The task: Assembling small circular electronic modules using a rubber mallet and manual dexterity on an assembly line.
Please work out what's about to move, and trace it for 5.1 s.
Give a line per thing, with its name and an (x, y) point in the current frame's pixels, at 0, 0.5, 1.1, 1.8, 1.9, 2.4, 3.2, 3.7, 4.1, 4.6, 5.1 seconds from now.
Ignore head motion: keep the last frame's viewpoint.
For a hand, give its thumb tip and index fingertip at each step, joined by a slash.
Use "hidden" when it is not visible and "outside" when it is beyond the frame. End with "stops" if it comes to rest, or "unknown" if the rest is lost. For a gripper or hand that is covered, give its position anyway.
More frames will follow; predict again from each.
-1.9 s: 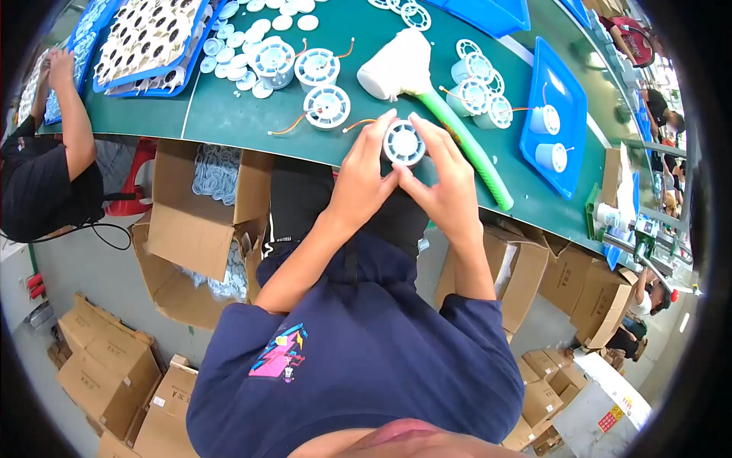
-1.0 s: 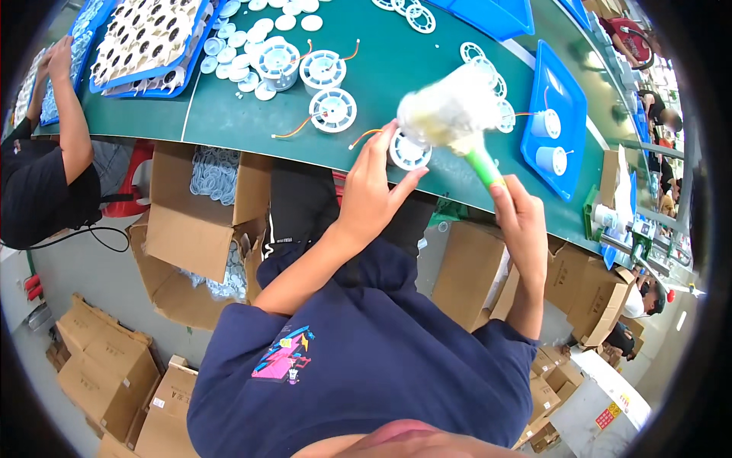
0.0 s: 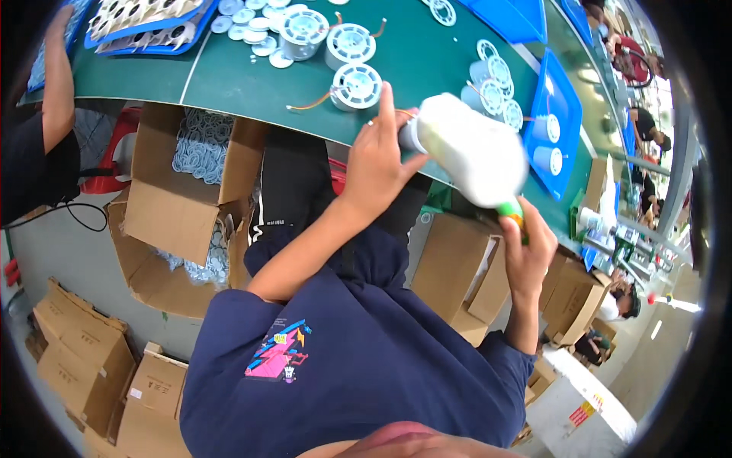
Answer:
mallet with green handle and white wrapped head: (486, 172) (482, 104) (418, 88) stops
round white module with orange wire: (415, 134) (427, 127) (448, 160) (548, 147) stops
round white module with orange wire: (356, 87) (356, 87) (356, 87) (356, 87) (339, 80) (357, 108) stops
white slotted plastic ring: (443, 11) (443, 11) (443, 11) (443, 11) (443, 11) (443, 11) (443, 11) (443, 11) (443, 11) (421, 7) (446, 55)
small white plastic disc: hidden hidden hidden outside outside outside (335, 11) outside (389, 81) (356, 105) (356, 108)
left hand: (424, 156)/(384, 83) (431, 149)/(398, 85) (446, 182)/(446, 138) (375, 111)/(326, 68) (358, 96)/(320, 61) (370, 126)/(339, 81) (367, 125)/(341, 84) (367, 127)/(340, 84) (366, 129)/(338, 87) (380, 130)/(345, 85) (378, 117)/(342, 85)
right hand: (496, 216)/(514, 198) (499, 149)/(507, 146) (436, 170)/(458, 127) (498, 105)/(507, 89) (447, 62)/(448, 43) outside (339, 19)/(329, 6) (357, 9)/outside (391, 85)/(394, 78) (430, 12)/(437, 4) (459, 66)/(454, 66)

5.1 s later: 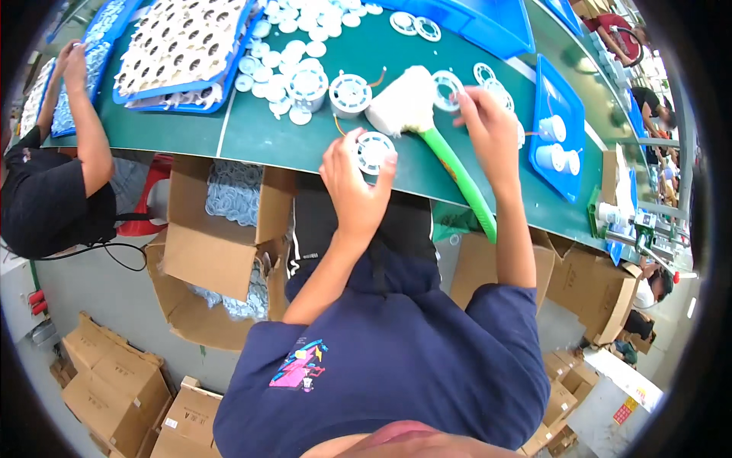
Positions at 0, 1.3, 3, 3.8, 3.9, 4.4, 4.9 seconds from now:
mallet with green handle and white wrapped head: (427, 129) (427, 129) (434, 121) (470, 94) (436, 120) (429, 209) (472, 177)
round white module with orange wire: (373, 153) (371, 158) (393, 153) (397, 154) (399, 157) (398, 153) (392, 162)
white slotted plastic ring: (446, 90) (409, 162) (387, 152) (398, 150) (399, 153) (403, 147) (395, 158)
small white plastic disc: (374, 152) (366, 159) (384, 152) (398, 150) (399, 152) (398, 155) (397, 158)
left hand: (394, 157)/(359, 132) (382, 177)/(351, 139) (394, 169)/(363, 128) (411, 172)/(370, 124) (414, 169)/(369, 126) (405, 166)/(368, 131) (405, 179)/(374, 137)
right hand: (459, 99)/(455, 99) (394, 185)/(420, 141) (433, 134)/(445, 112) (471, 119)/(471, 124) (446, 130)/(455, 124) (443, 227)/(448, 184) (484, 196)/(479, 210)

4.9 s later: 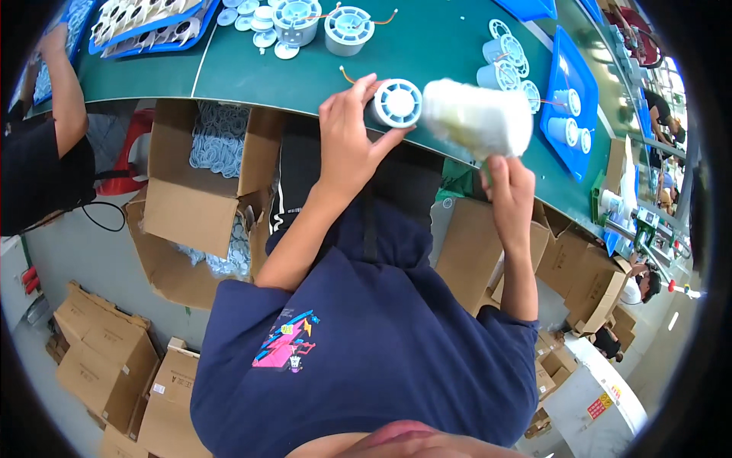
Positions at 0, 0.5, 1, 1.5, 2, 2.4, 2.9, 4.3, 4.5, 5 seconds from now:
mallet with green handle and white wrapped head: (483, 135) (481, 89) (476, 82) stops
round white module with orange wire: (396, 104) (396, 108) (537, 144) (569, 130) stops
round white module with orange wire: (348, 30) (348, 30) (348, 30) (362, 30) (388, 56) (395, 67) (379, 71) (387, 68) (383, 74) (392, 81)
white slotted plastic ring: (537, 67) (537, 67) (537, 67) (537, 67) (549, 72) (476, 130) (421, 103) (426, 103) (425, 95) (387, 82)
small white plastic disc: hidden hidden hidden hidden hidden hidden hidden (378, 69) (375, 76) (384, 83)
left hand: (406, 129)/(375, 78) (397, 135)/(380, 90) (399, 134)/(367, 78) (371, 57)/(320, 16) (396, 81)/(367, 29) (408, 89)/(387, 45) (397, 93)/(371, 43) (389, 90)/(375, 49) (385, 101)/(362, 49) (398, 106)/(367, 58)
right hand: (494, 158)/(486, 174) (476, 99)/(492, 86) (536, 149)/(560, 134) (548, 111)/(558, 99) (542, 80)/(545, 74) (477, 127)/(477, 99) (405, 19)/(408, 5) (416, 124)/(434, 99) (407, 116)/(441, 78) (372, 103)/(405, 67)

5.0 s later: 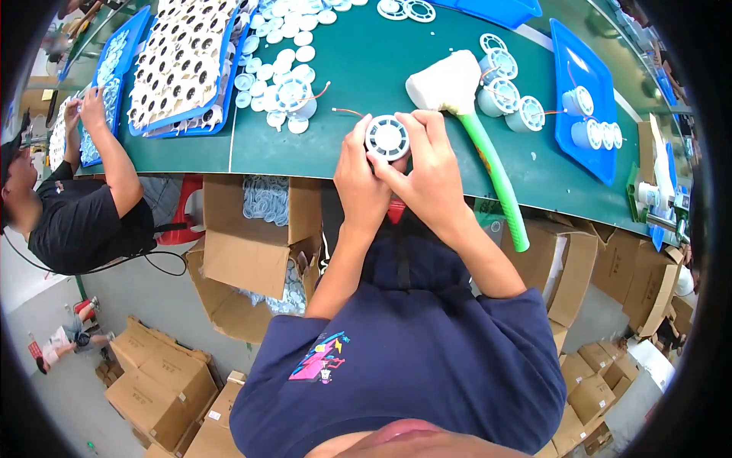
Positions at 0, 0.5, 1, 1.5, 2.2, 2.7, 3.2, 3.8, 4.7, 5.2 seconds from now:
mallet with green handle and white wrapped head: (464, 112) (464, 112) (464, 106) (472, 86) (473, 189) (428, 131) (438, 76) (426, 89) stops
round white module with orange wire: (387, 139) (391, 138) (391, 137) (393, 135) (396, 130) (396, 142) (401, 134) (399, 150) (576, 126) (576, 126)
round white module with orange wire: (295, 97) (295, 97) (295, 97) (295, 97) (295, 97) (295, 97) (295, 97) (295, 97) (346, 119) (369, 136)
white slotted plastic ring: (387, 137) (391, 136) (392, 136) (395, 133) (398, 126) (401, 129) (404, 132) (400, 150) hidden hidden
small white plastic disc: (387, 137) (391, 136) (392, 135) (395, 133) hidden hidden (405, 131) hidden hidden hidden
left hand: (406, 153)/(366, 117) (413, 153)/(373, 116) (411, 150)/(371, 115) (414, 153)/(362, 112) (409, 155)/(356, 107) (419, 153)/(354, 107) (419, 154)/(368, 114) (310, 139)/(275, 117) (362, 135)/(331, 106) (386, 151)/(363, 109)
right hand: (378, 159)/(399, 119) (392, 155)/(414, 118) (474, 128)/(483, 111) (475, 118)/(482, 117) (479, 200)/(476, 156) (436, 149)/(447, 112) (446, 96)/(454, 76) (387, 172)/(392, 130) (518, 87)/(521, 69) (330, 18)/(325, 7)

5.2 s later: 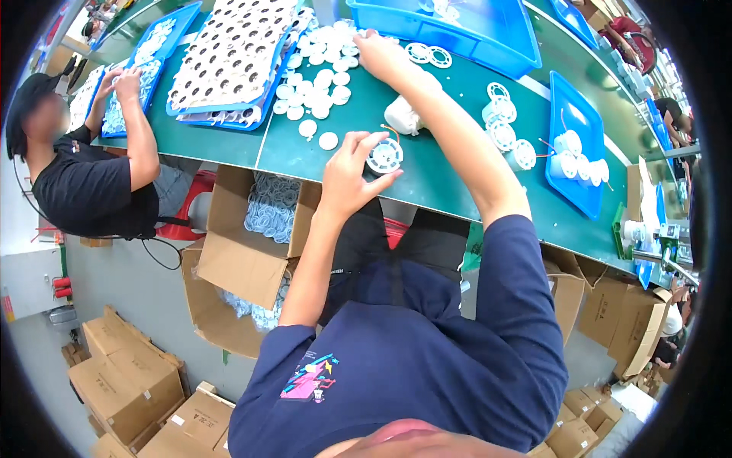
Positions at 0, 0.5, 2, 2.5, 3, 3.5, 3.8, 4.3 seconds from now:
round white module with orange wire: (384, 157) (384, 155) (386, 178) (385, 180) (391, 180) (395, 178) stops
white slotted plastic ring: (439, 56) (439, 56) (439, 56) (439, 56) (439, 56) (439, 56) (439, 52) (445, 98)
small white plastic disc: hidden (349, 52) (417, 154) (385, 179) (391, 179) (397, 177) (403, 175) (405, 179)
left hand: (397, 173)/(382, 134) (396, 174)/(379, 132) (397, 193)/(390, 154) (403, 193)/(385, 156) (407, 194)/(391, 156) (410, 202)/(388, 148) (411, 198)/(394, 152) (411, 201)/(399, 162)
right hand: (361, 53)/(358, 43) (358, 54)/(349, 44) (431, 165)/(427, 159) (392, 180)/(396, 176) (397, 183)/(401, 168) (430, 91)/(430, 79) (433, 64)/(435, 52) (440, 115)/(450, 83)

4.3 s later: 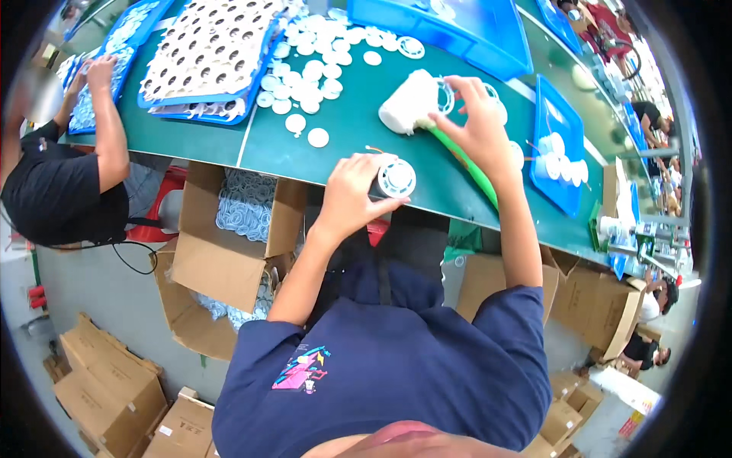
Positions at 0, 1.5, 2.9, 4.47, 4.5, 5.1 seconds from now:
mallet with green handle and white wrapped head: (430, 124) (430, 124) (430, 124) (443, 186) (445, 172) (448, 128)
round white module with orange wire: (395, 180) (392, 176) (393, 174) (391, 183) (392, 181) (409, 173)
white slotted plastic ring: (441, 97) (393, 175) (393, 173) hidden hidden (413, 171)
small white plastic disc: (397, 177) (394, 175) (393, 173) hidden hidden (413, 171)
left hand: (403, 199)/(392, 160) (391, 196)/(382, 159) (402, 191)/(379, 153) (410, 189)/(367, 146) (412, 191)/(366, 147) (419, 195)/(395, 161)
right hand: (436, 114)/(449, 83) (396, 198)/(397, 156) (395, 196)/(392, 156) (447, 213)/(435, 166) (444, 206)/(435, 161) (445, 138)/(457, 111)

